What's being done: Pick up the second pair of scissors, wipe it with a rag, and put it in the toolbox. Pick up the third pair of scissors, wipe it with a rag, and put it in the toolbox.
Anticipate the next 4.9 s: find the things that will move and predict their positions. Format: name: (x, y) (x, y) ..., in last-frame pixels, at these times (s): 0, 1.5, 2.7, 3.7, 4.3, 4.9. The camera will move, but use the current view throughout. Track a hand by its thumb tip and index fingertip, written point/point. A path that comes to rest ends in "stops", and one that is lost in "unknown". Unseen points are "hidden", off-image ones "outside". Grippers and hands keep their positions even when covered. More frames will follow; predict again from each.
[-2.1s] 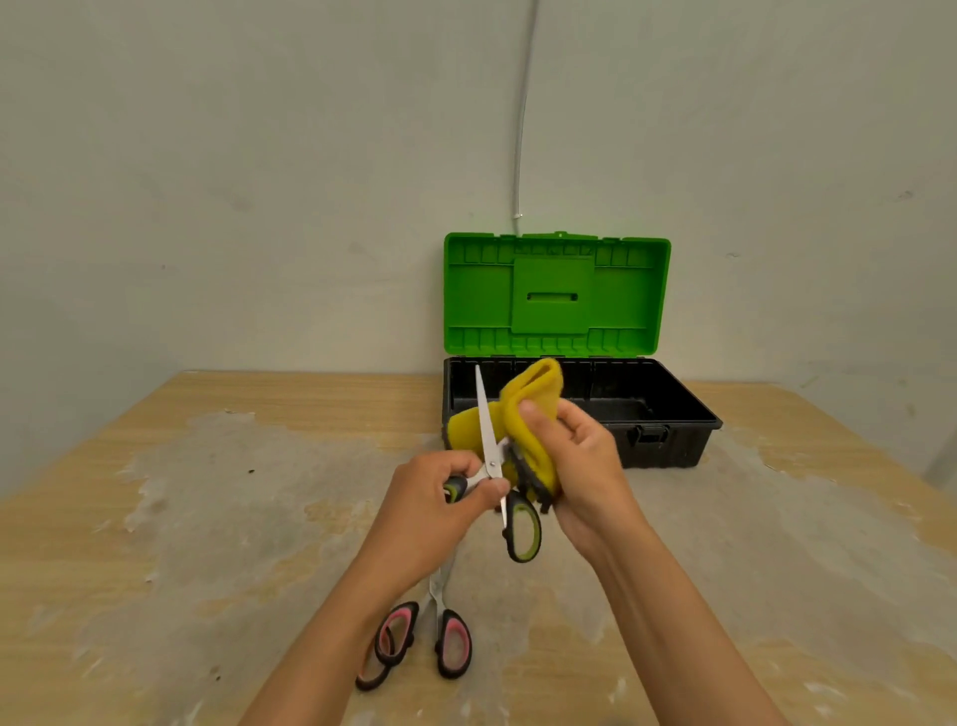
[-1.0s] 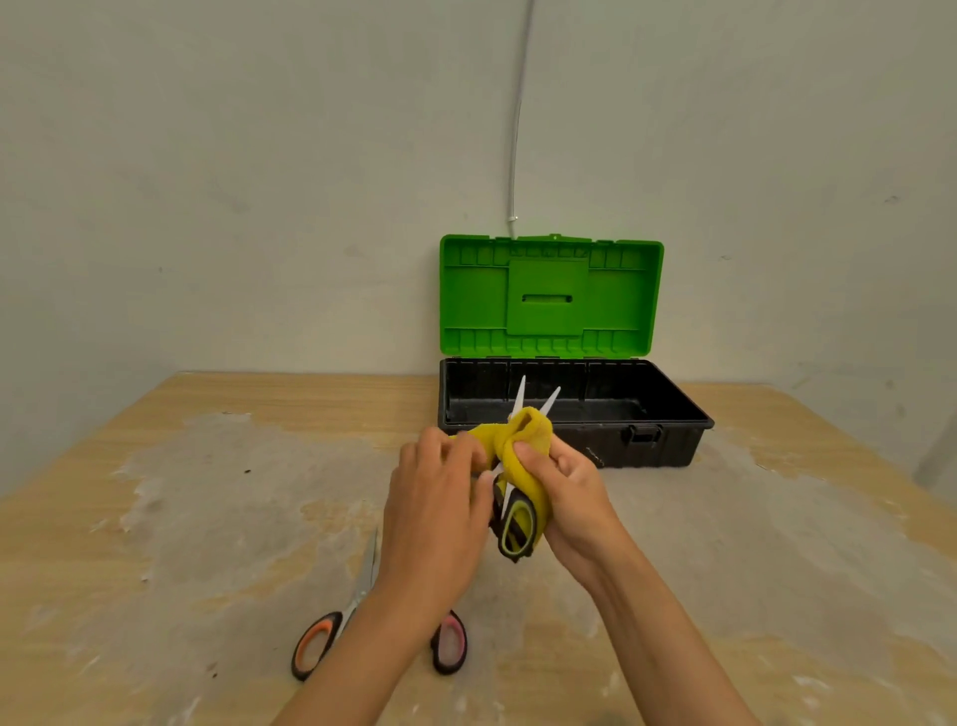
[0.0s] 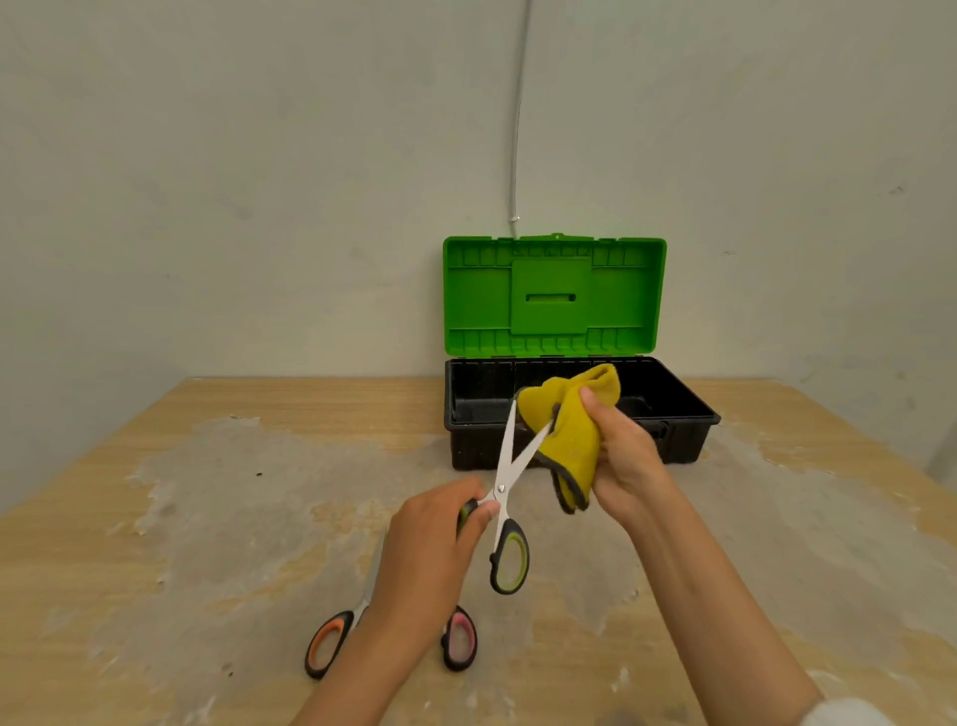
green-handled scissors: (502, 489) (528, 387) (520, 392) (504, 413) stops
orange-handled scissors: (360, 608) (360, 608) (360, 608) (360, 608) (349, 554) (466, 421)
yellow rag with black trim: (570, 427) (549, 541) (549, 541) (549, 541) (546, 540) (514, 494)
left hand: (498, 492)/(492, 514) (490, 403)/(503, 448) (500, 381)/(511, 383) (375, 566)/(359, 565) (335, 555)/(334, 555) (478, 443)/(468, 451)
right hand: (579, 391)/(560, 392) (556, 409)/(546, 433) (505, 400)/(513, 411) (515, 523)/(540, 483) (522, 523)/(545, 504) (509, 444)/(506, 437)

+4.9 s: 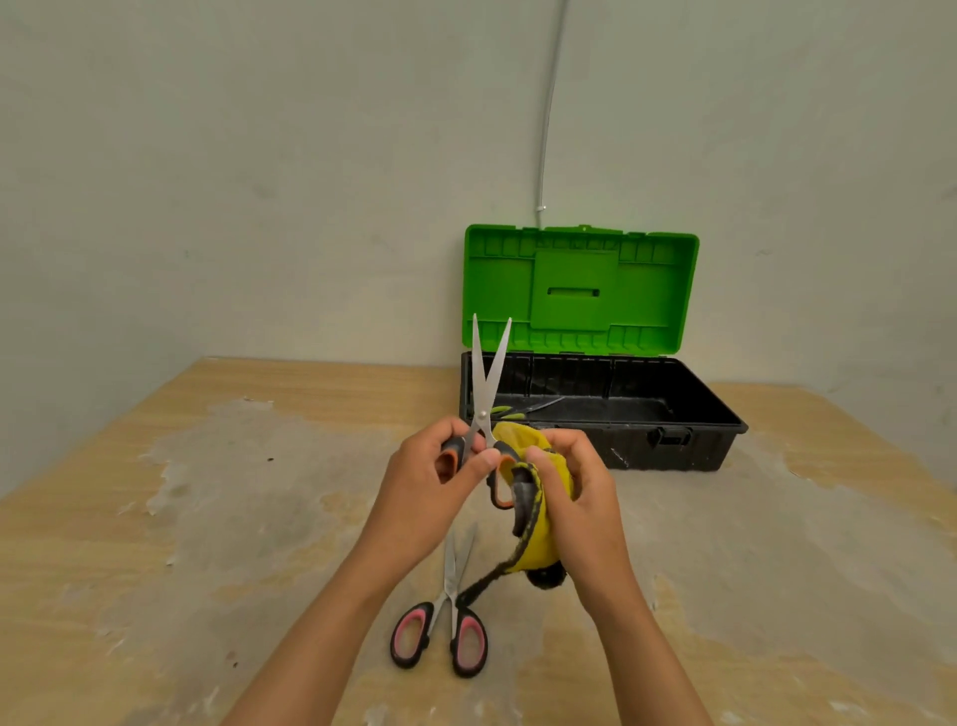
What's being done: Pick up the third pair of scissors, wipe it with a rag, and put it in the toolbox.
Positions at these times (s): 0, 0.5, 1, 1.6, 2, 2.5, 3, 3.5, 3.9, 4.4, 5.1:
orange-handled scissors: (483, 419) (517, 407) (518, 409) (499, 413) (501, 416) (505, 423) (507, 421) (508, 425) (512, 402) (519, 431) (508, 423)
yellow rag with black trim: (532, 501) (551, 423) (569, 386) (569, 393) (524, 422) (543, 402) (542, 384) (594, 356) (524, 506) (559, 515) (541, 476)
left hand: (498, 446)/(487, 454) (527, 410)/(500, 437) (531, 414)/(506, 440) (512, 418)/(501, 440) (504, 422)/(500, 441) (520, 428)/(494, 443) (522, 424)/(497, 444) (519, 438)/(502, 459) (477, 391)/(521, 456) (519, 436)/(494, 430) (521, 433)/(506, 452)
right hand: (529, 448)/(527, 441) (531, 398)/(537, 385) (549, 353)/(558, 346) (549, 362)/(552, 347) (502, 411)/(502, 391) (533, 386)/(531, 364) (525, 364)/(523, 343) (589, 294)/(590, 285) (487, 434)/(510, 421) (529, 467)/(519, 431) (527, 418)/(529, 406)

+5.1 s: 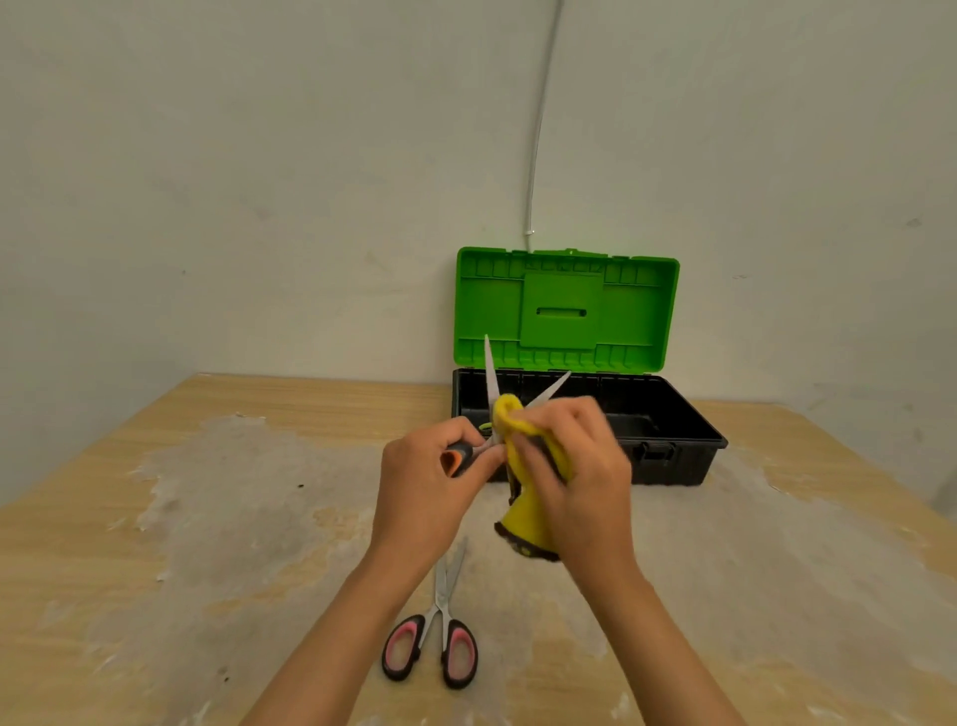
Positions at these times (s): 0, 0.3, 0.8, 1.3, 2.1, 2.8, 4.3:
orange-handled scissors: (498, 437) (495, 436) (493, 440) (475, 449) (469, 453) (476, 429) (480, 423)
yellow rag with black trim: (529, 486) (527, 462) (544, 436) (518, 477) (498, 494) (526, 492) (513, 485)
left hand: (511, 445)/(496, 464) (503, 439)/(484, 460) (502, 443)/(481, 467) (488, 451)/(468, 473) (480, 458)/(477, 465) (486, 431)/(466, 457) (489, 427)/(461, 451)
right hand: (516, 432)/(518, 420) (514, 408)/(524, 404) (535, 384)/(544, 381) (497, 430)/(500, 414) (475, 434)/(475, 422) (526, 411)/(511, 409) (493, 404)/(478, 404)

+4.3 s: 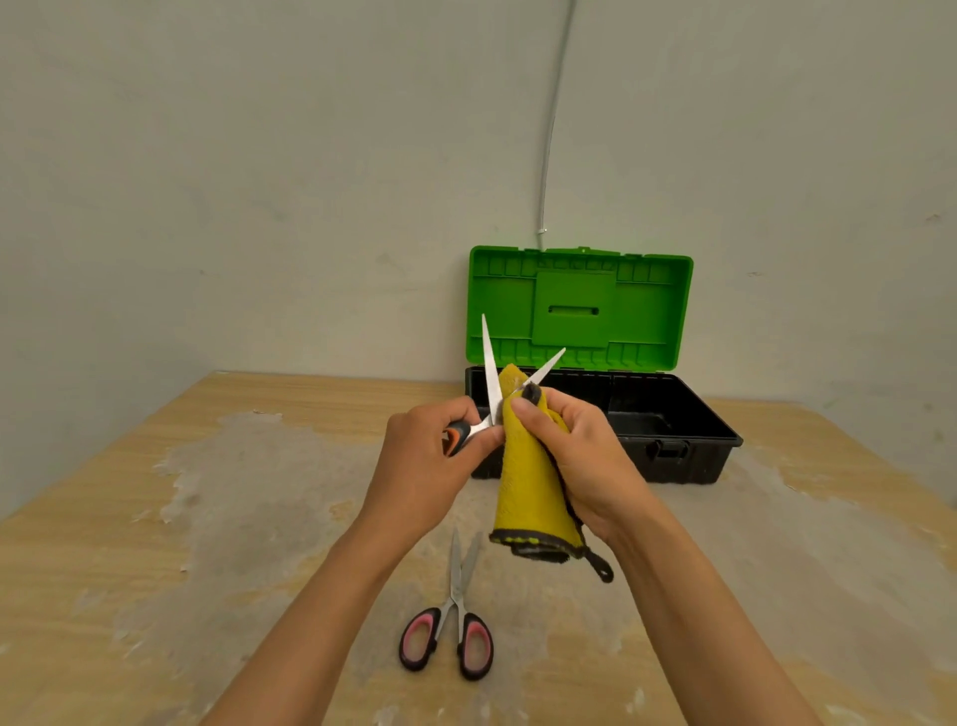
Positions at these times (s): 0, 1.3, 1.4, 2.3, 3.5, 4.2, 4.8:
orange-handled scissors: (496, 418) (522, 440) (506, 450) (485, 480) (494, 483) (506, 495) (510, 427)
yellow rag with black trim: (529, 479) (530, 489) (522, 501) (513, 490) (534, 506) (563, 514) (600, 593)
left hand: (505, 422)/(478, 446) (501, 463)/(488, 439) (513, 451)/(493, 454) (502, 478)/(479, 495) (490, 472)/(492, 510) (502, 489)/(497, 525) (495, 422)/(522, 432)
right hand: (509, 399)/(494, 400) (535, 420)/(519, 413) (517, 433)/(502, 424) (493, 467)/(484, 430) (553, 432)/(529, 433) (565, 414)/(555, 435) (526, 450)/(515, 483)

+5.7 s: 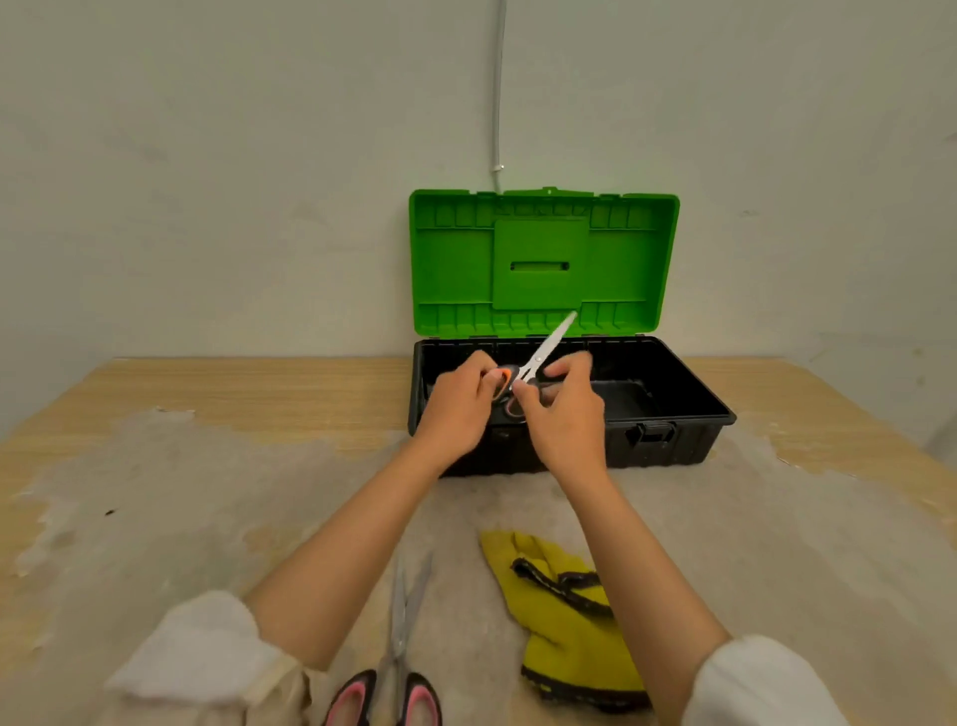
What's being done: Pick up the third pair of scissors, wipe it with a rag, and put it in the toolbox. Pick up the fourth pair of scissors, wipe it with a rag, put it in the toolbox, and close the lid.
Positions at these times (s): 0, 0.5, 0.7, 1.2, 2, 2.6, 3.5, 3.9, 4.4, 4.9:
orange-handled scissors: (526, 373) (553, 389) (563, 393) (555, 416) (555, 416) hidden hidden hidden hidden hidden
pink-handled scissors: (398, 651) (398, 651) (398, 651) (398, 651) (423, 562) (469, 389) (452, 390) (447, 413) (450, 459) (427, 426)
yellow rag with black trim: (571, 621) (571, 621) (571, 621) (571, 621) (515, 566) (528, 377) (487, 361) (497, 379) (465, 427) (474, 479)
left hand: (495, 368)/(497, 384) (532, 373)/(538, 378) (519, 376)/(530, 363) (451, 404)/(480, 386) (437, 620)/(409, 638) (495, 428)/(466, 464) (474, 412)/(434, 444) (467, 440)/(451, 457) (477, 481)/(450, 511) (449, 469)/(433, 472)
right hand: (519, 379)/(540, 378) (542, 394)/(556, 407) (545, 392)/(553, 411) (490, 473)/(482, 456) (509, 546)/(506, 539) (485, 356)/(507, 341) (453, 357)/(477, 342) (463, 380)/(479, 359) (418, 426)/(437, 410) (459, 408)/(468, 418)

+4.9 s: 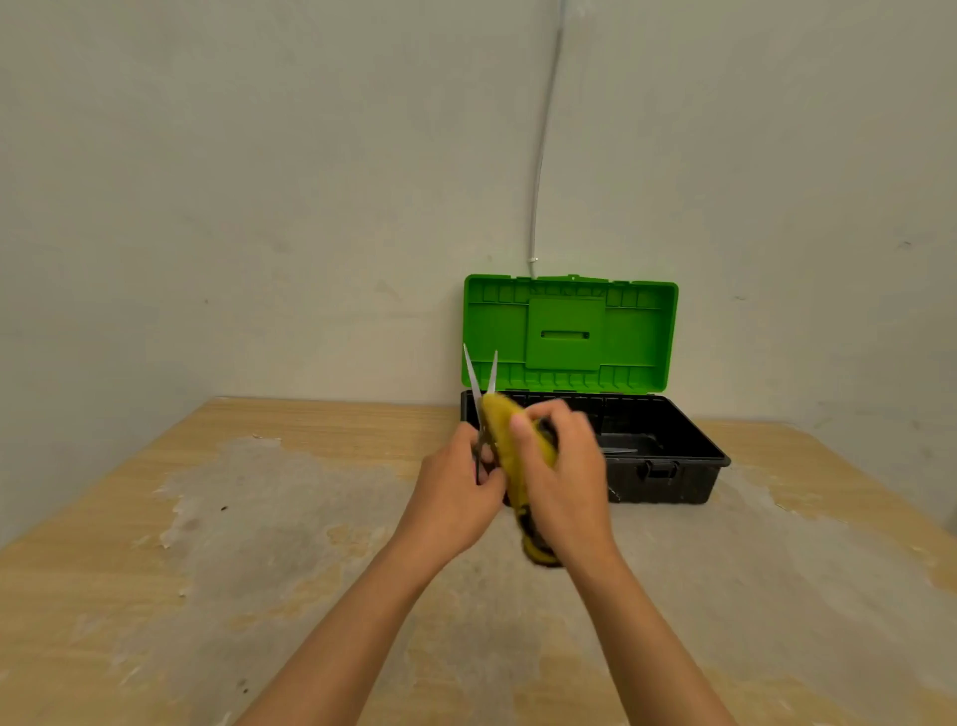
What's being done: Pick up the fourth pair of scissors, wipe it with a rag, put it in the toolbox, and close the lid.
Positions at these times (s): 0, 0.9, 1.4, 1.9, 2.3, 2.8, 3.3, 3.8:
pink-handled scissors: (484, 437) (492, 440) (478, 439) (486, 434) (480, 447) (475, 437) (458, 453) (482, 451)
yellow rag with black trim: (520, 467) (557, 473) (509, 431) (519, 414) (544, 403) (500, 412) (471, 419) (552, 431)
left hand: (503, 458)/(493, 459) (503, 446)/(477, 475) (494, 443)/(466, 470) (500, 441)/(473, 466) (495, 452)/(467, 473) (496, 452)/(461, 464) (492, 473)/(465, 479) (495, 449)/(450, 487)
right hand: (514, 414)/(518, 422) (578, 411)/(569, 406) (490, 426)/(494, 419) (504, 412)/(511, 411) (531, 397)/(538, 395) (484, 413)/(493, 412) (456, 425)/(463, 421) (590, 374)/(577, 379)

